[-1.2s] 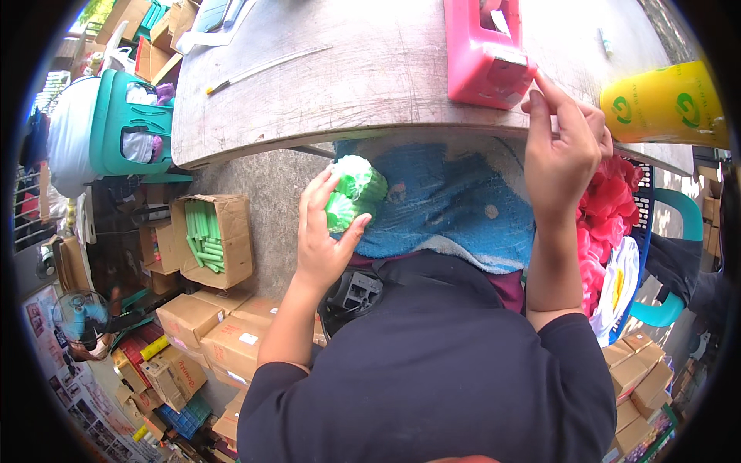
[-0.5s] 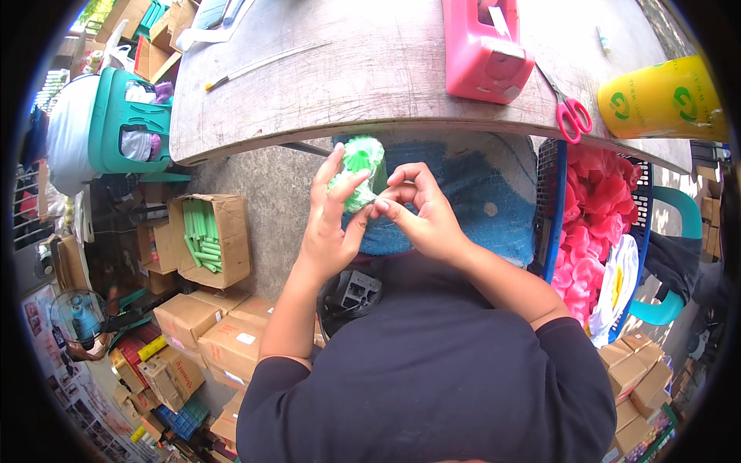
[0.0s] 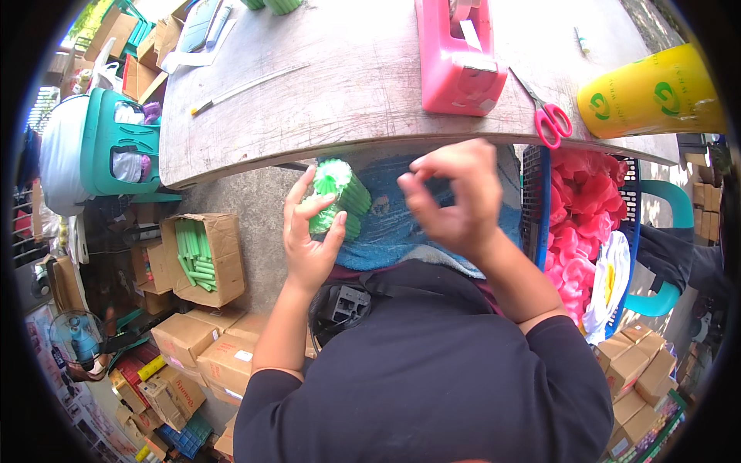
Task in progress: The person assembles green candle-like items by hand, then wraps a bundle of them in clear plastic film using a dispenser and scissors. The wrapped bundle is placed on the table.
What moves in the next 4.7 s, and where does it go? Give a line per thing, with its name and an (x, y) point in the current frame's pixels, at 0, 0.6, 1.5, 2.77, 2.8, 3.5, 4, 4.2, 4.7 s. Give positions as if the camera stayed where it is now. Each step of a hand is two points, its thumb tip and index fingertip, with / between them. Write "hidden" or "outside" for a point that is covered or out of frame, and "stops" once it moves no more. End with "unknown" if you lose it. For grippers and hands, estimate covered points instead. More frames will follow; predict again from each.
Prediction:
wrapped bundle of green candles: (338, 197) (342, 201) (346, 200) (357, 207) (359, 205) (367, 192) (303, 59) (318, 24) (330, 23)
left hand: (343, 215)/(330, 198) (354, 219)/(330, 186) (366, 223)/(331, 176) (341, 208)/(334, 171) (345, 200)/(338, 166) (347, 174)/(341, 147) (268, 47)/(236, 21) (330, 13)/outside (343, 180)/(345, 162)
right hand: (407, 180)/(424, 160) (491, 59)/(511, 36) (362, 203)/(358, 178) (356, 229)/(363, 172) (357, 224)/(367, 169) (364, 207)/(377, 147) (404, 197)/(409, 154) (414, 200)/(422, 163) (461, 229)/(467, 208)

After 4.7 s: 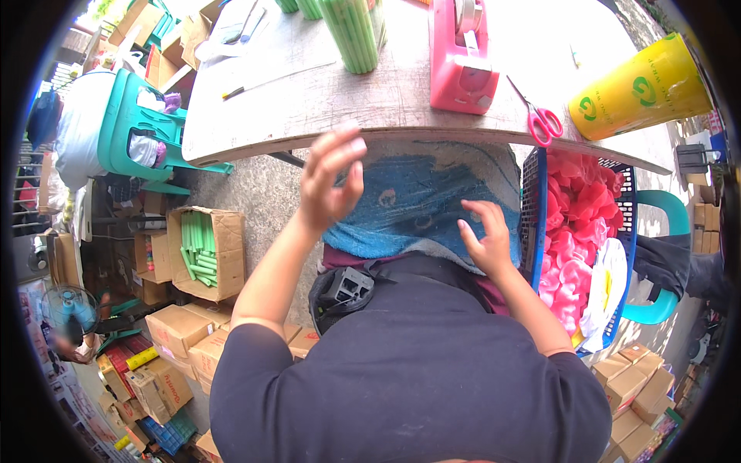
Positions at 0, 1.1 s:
blue patterned towel: (419, 203) (646, 269)
left hand: (357, 164)/(361, 145) (432, 249)/(448, 214)

